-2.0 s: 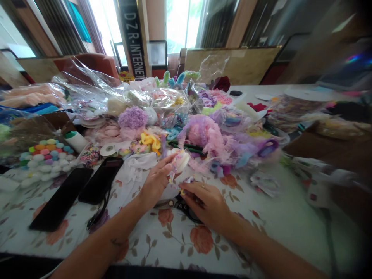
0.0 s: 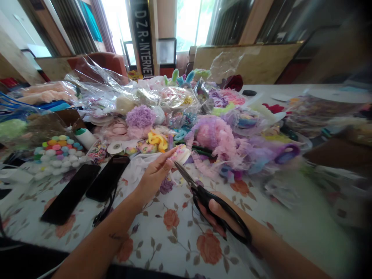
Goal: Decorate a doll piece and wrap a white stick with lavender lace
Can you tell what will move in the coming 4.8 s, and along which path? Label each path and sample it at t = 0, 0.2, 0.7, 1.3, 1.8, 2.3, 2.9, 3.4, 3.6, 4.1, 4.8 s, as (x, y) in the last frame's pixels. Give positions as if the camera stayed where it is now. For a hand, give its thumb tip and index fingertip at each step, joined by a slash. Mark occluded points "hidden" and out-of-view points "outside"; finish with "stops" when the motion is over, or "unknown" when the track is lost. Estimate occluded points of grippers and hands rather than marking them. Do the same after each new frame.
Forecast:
round doll face piece: (181, 154) (181, 154) (183, 155) (184, 156) (182, 155) (182, 154) (182, 155) (184, 157) (184, 157) (184, 159) (167, 151)
black-handled scissors: (203, 196) (204, 196) (203, 196) (204, 197) (203, 196) (202, 196) (203, 196) (204, 198) (204, 197) (205, 198) (186, 222)
left hand: (173, 159)/(175, 146) (172, 159)/(175, 146) (173, 160)/(176, 148) (175, 163)/(177, 150) (173, 161)/(175, 149) (173, 161)/(176, 148) (175, 163)/(179, 149) (178, 165)/(181, 150) (178, 165)/(181, 151) (179, 166)/(181, 152) (162, 152)/(164, 149)
right hand: (207, 200)/(210, 213) (207, 201)/(210, 213) (207, 202)/(211, 213) (206, 204)/(207, 213) (201, 207)/(204, 211) (200, 208)/(203, 209) (201, 206)/(202, 209) (201, 205)/(205, 211) (203, 205)/(207, 212) (203, 205)/(208, 213) (201, 232)/(200, 224)

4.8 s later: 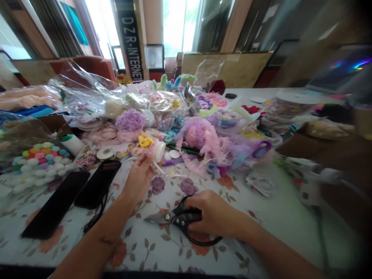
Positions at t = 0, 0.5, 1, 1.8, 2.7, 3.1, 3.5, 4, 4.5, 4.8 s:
round doll face piece: (157, 152) (168, 157) (154, 149) (164, 158) (163, 160) (181, 173) (182, 166) (177, 175) (147, 156) (151, 157)
lavender fuzzy pipe cleaner: (173, 161) (173, 161) (173, 161) (173, 161) (173, 161) (173, 161) (173, 161) (173, 161) (173, 161) (165, 169)
thin white trimmed scrap strip: (164, 172) (176, 184) (211, 165) hidden hidden hidden hidden hidden hidden hidden
left hand: (152, 153)/(154, 150) (161, 159)/(163, 155) (143, 149)/(147, 149) (165, 164)/(161, 154) (169, 169)/(163, 151) (178, 184)/(184, 169) (170, 171)/(169, 154) (182, 186)/(177, 164) (152, 156)/(149, 156) (148, 154)/(150, 155)
right hand: (192, 226)/(191, 219) (186, 190)/(181, 167) (216, 160)/(213, 156) (202, 160)/(195, 158) (199, 161)/(194, 159) (183, 180)/(179, 170) (190, 170)/(187, 169) (186, 176)/(180, 179) (188, 168)/(187, 171) (175, 169)/(173, 167)

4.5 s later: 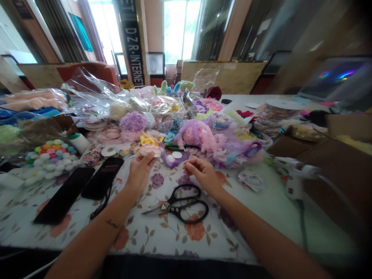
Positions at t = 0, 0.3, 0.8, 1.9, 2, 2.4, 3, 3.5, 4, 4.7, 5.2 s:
round doll face piece: (149, 153) (152, 154) (142, 148) (146, 150) (144, 150) (141, 149) (164, 159) (177, 171) (177, 171) (176, 169) (180, 170)
lavender fuzzy pipe cleaner: (174, 164) (166, 162) (159, 174) (176, 169) (173, 168) (181, 172) (178, 171) (194, 173) stops
left hand: (154, 152)/(151, 153) (150, 151)/(151, 152) (140, 146)/(143, 146) (143, 148)/(146, 148) (142, 147)/(145, 149) (141, 147)/(141, 150) (165, 160)/(164, 157) (177, 175)/(176, 162) (178, 177)/(177, 159) (175, 173)/(176, 159) (172, 167)/(179, 165)
right hand: (185, 164)/(184, 166) (173, 165)/(172, 164) (173, 176)/(168, 177) (197, 164)/(192, 163) (188, 166)/(184, 163) (196, 174)/(192, 175) (184, 171)/(183, 174) (178, 179)/(181, 156) (178, 180)/(181, 158) (178, 181)/(181, 157) (178, 179)/(182, 160)

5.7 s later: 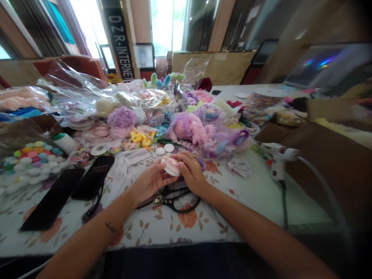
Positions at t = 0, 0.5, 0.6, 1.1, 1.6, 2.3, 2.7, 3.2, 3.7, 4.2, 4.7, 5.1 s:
round doll face piece: (170, 165) (155, 154) (158, 155) (154, 154) (152, 154) (153, 153) stops
white hot glue gun: (280, 155) (280, 156) (280, 155) (288, 157) (210, 165) (185, 181) (186, 182) (186, 181) stops
left hand: (165, 163)/(170, 158) (149, 154)/(152, 152) (153, 156)/(156, 155) (151, 156)/(149, 154) (154, 159)/(146, 148) (152, 156)/(152, 148) (154, 159)/(149, 145) stops
right hand: (179, 163)/(171, 157) (264, 168)/(274, 158) (276, 174)/(292, 166) (273, 164)/(278, 170) (196, 177)/(196, 180) (174, 191)/(172, 192) (174, 189)/(173, 192) (175, 189)/(175, 194) stops

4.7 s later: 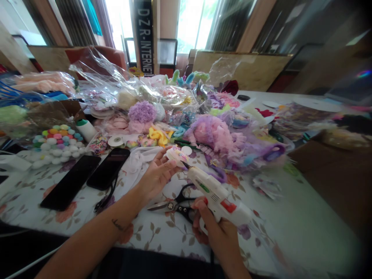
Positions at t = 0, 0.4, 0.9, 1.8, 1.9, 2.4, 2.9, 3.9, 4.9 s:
left hand: (176, 160)/(172, 146) (177, 162)/(173, 147) (177, 161)/(172, 144) (175, 158)/(172, 145) (174, 157)/(172, 145) (174, 158)/(174, 147) (175, 159)/(176, 148) (174, 158)/(174, 155) (173, 156)/(178, 154)

